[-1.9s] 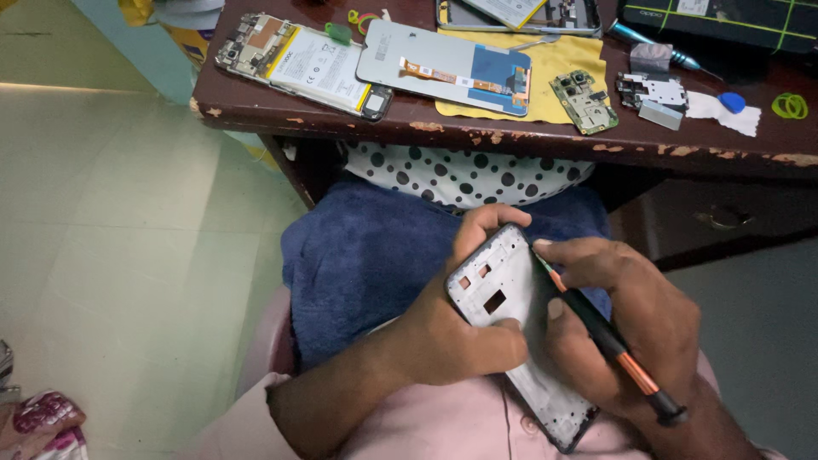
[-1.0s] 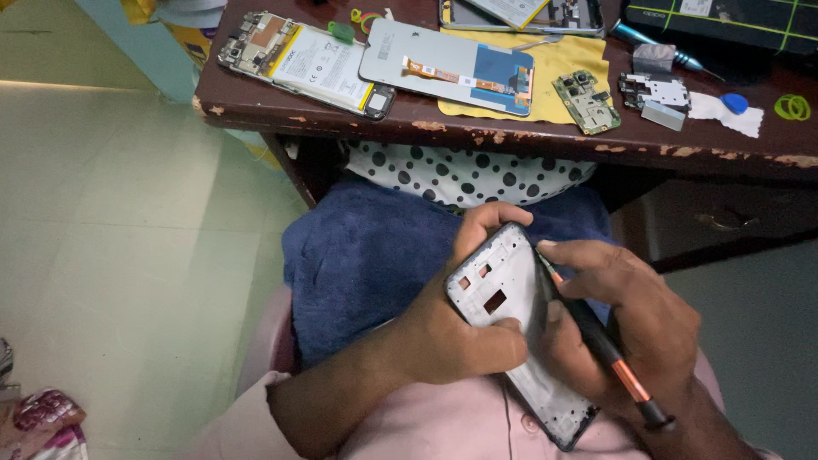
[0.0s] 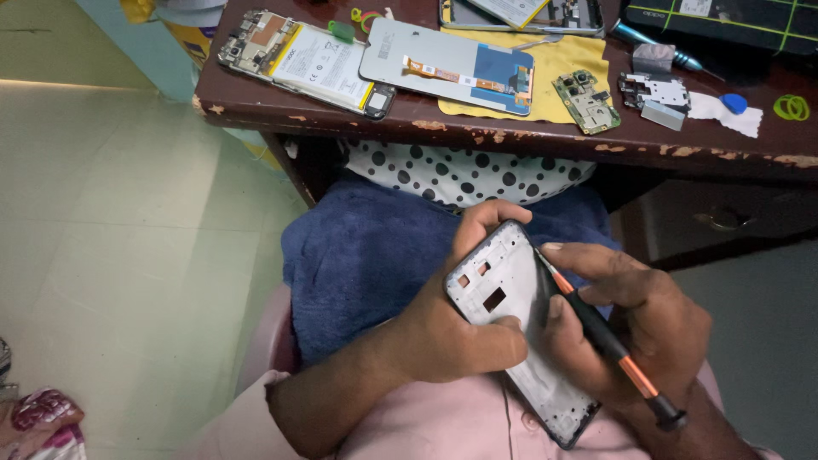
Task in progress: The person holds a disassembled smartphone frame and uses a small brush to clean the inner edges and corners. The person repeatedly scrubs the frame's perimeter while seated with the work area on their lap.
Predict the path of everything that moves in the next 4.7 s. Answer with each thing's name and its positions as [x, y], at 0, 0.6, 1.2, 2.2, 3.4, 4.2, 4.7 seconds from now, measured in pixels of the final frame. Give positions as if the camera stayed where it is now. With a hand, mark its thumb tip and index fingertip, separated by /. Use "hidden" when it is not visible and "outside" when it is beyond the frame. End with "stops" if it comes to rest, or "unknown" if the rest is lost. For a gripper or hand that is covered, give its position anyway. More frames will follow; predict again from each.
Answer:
silver smartphone frame with black rim: [521, 333] [523, 333] [525, 334] [528, 332] [484, 333] [441, 337] [442, 338]
black and orange screwdriver: [605, 337] [597, 326] [591, 306] [600, 305] [636, 309] [615, 333] [620, 334]
left hand: [509, 336]/[519, 223] [510, 334]/[521, 217] [514, 332]/[514, 217] [515, 326]/[517, 214] [430, 184]/[558, 219] [457, 193]/[557, 258] [465, 197]/[557, 259]
right hand: [549, 291]/[591, 283] [545, 285]/[583, 281] [534, 267]/[573, 264] [542, 265]/[588, 257] [579, 275]/[612, 269] [557, 297]/[587, 292] [559, 296]/[590, 297]

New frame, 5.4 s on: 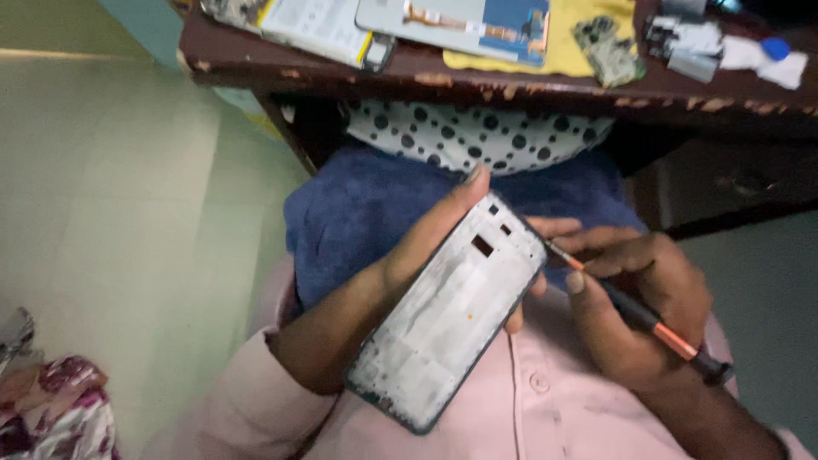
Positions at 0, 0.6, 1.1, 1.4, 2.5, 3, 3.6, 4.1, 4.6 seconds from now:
silver smartphone frame with black rim: [450, 309] [445, 312] [446, 311] [448, 315] [447, 313] [446, 315] [448, 322] [449, 325] [449, 329]
black and orange screwdriver: [634, 310] [627, 318] [625, 322] [622, 319] [623, 319] [623, 324] [617, 322] [627, 336] [609, 319]
left hand: [474, 162]/[570, 237] [473, 171]/[564, 239] [471, 173]/[565, 230] [476, 181]/[565, 238] [473, 176]/[566, 239] [480, 181]/[568, 242] [477, 181]/[569, 226] [484, 186]/[571, 218] [483, 189]/[567, 217]
right hand: [575, 272]/[598, 267] [569, 279]/[598, 272] [570, 281]/[598, 274] [565, 278]/[594, 271] [569, 278]/[599, 274] [563, 277]/[598, 272] [557, 276]/[593, 273] [562, 282]/[595, 285] [548, 280]/[580, 274]

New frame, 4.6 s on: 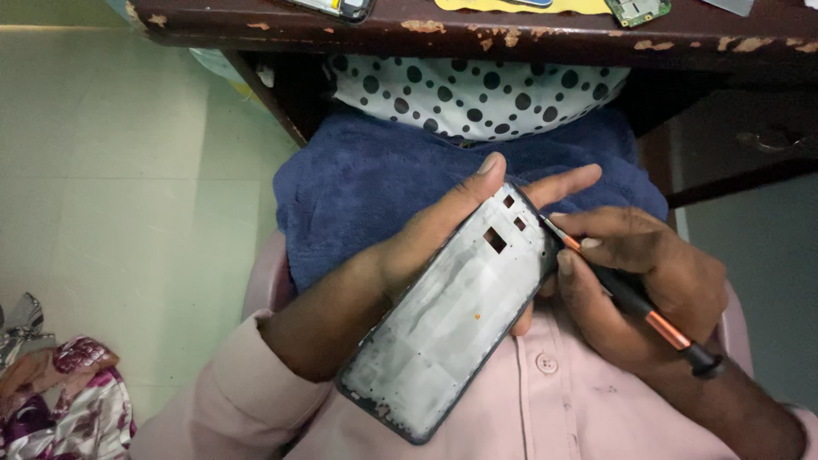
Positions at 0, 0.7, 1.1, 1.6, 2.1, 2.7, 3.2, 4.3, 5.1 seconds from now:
silver smartphone frame with black rim: [451, 309] [452, 321] [451, 321] [456, 328] [453, 323] [453, 326] stops
left hand: [487, 154]/[581, 184] [500, 167]/[572, 177] [498, 168]/[570, 165] [514, 171]/[577, 168] [500, 169]/[580, 180] [504, 172]/[582, 176] [509, 172]/[568, 174] [511, 180]/[578, 180] [502, 176]/[580, 179]
right hand: [560, 254]/[596, 246] [558, 247]/[597, 247] [555, 245]/[597, 244] [565, 245]/[597, 236] [563, 253]/[588, 244] [563, 249]/[599, 241] [576, 248]/[602, 235] [567, 254]/[597, 244] [555, 261]/[591, 252]

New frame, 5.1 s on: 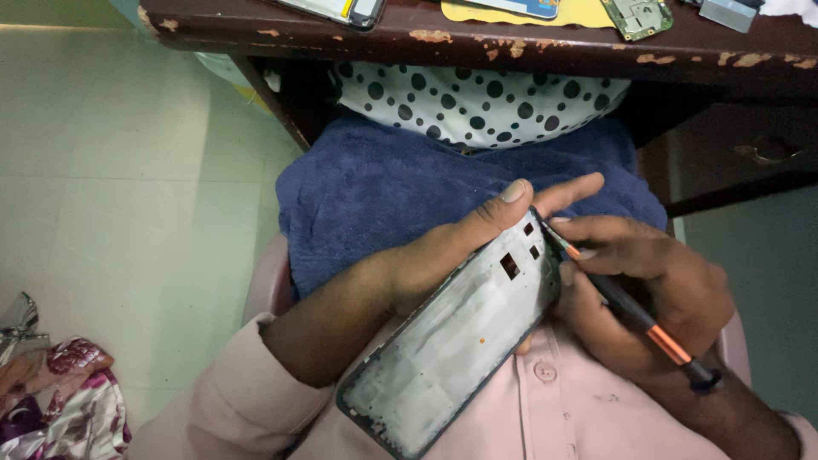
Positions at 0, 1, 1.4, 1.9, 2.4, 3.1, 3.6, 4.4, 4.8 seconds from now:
silver smartphone frame with black rim: [454, 333] [459, 341] [450, 326] [440, 324] [453, 304] [458, 314] [453, 310] stops
black and orange screwdriver: [629, 309] [629, 315] [641, 309] [626, 305] [651, 303] [647, 300] [644, 309] [644, 304] [645, 297]
left hand: [509, 181]/[584, 184] [525, 187]/[600, 200] [513, 169]/[593, 214] [488, 193]/[568, 218] [514, 191]/[551, 235] [519, 203]/[555, 249] [514, 199]/[553, 244] [513, 206]/[554, 260] [515, 207]/[553, 265]
right hand: [559, 267]/[595, 258] [559, 263]/[598, 256] [578, 266]/[602, 258] [566, 266]/[592, 255] [586, 253]/[630, 247] [578, 254]/[625, 254] [580, 260]/[624, 255] [569, 255]/[614, 252] [576, 253]/[613, 250]

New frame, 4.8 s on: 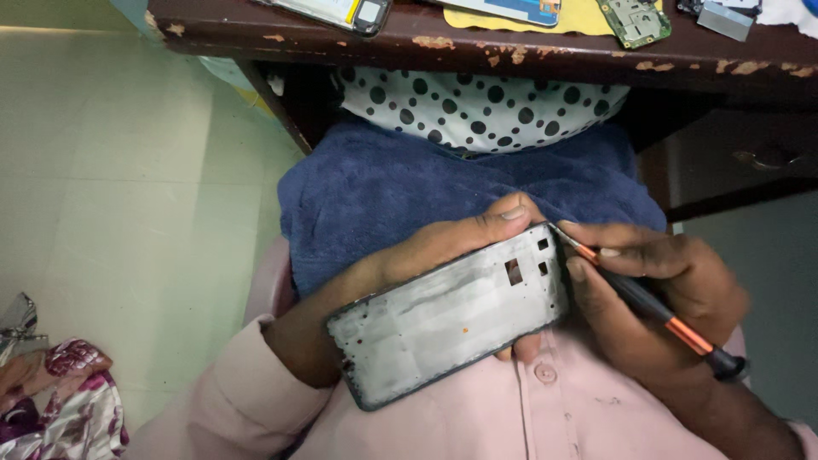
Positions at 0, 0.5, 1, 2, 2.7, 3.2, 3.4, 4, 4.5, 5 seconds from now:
black and orange screwdriver: [645, 302] [638, 307] [651, 286] [641, 306] [647, 289] [649, 286] [651, 284] [651, 275] [639, 298] [641, 302]
left hand: [516, 211]/[554, 269] [516, 208]/[552, 259] [517, 217]/[546, 299] [516, 210]/[554, 284] [513, 215]/[538, 303] [513, 217]/[538, 304] [516, 220]/[536, 302] [518, 211]/[555, 299] [516, 213]/[549, 290] [518, 205]/[557, 280]

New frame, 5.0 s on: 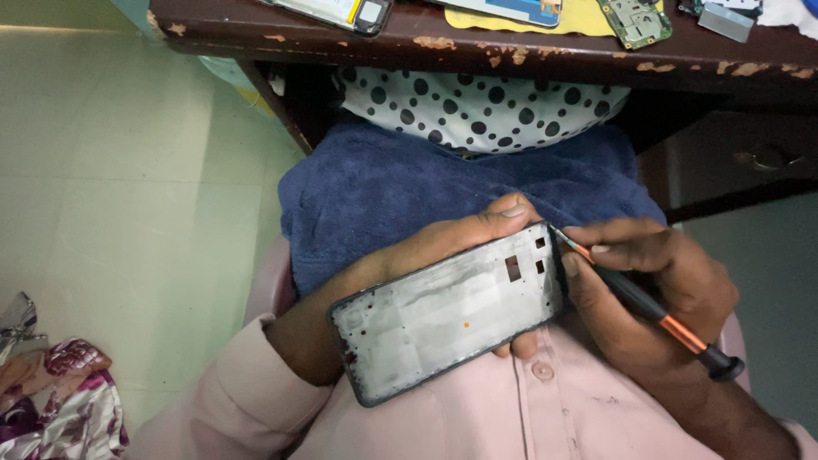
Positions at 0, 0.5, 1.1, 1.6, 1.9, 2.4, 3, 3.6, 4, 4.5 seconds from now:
black and orange screwdriver: [643, 302] [645, 295] [651, 284] [655, 273] [654, 269] [661, 254] [624, 284] [621, 286] [584, 281] [583, 276]
left hand: [520, 205]/[558, 280] [519, 208]/[548, 292] [522, 219]/[547, 263] [522, 213]/[547, 266] [527, 216]/[563, 289] [533, 210]/[574, 295] [522, 215]/[544, 299] [529, 214]/[544, 310] [525, 211]/[540, 303] [522, 216]/[549, 295]
right hand: [571, 261]/[607, 258] [573, 256]/[619, 256] [574, 257]/[614, 253] [584, 257]/[616, 247] [586, 253]/[616, 250] [597, 248]/[624, 235] [551, 261]/[559, 221] [567, 254]/[575, 227] [554, 244]/[560, 223] [548, 238]/[567, 225]

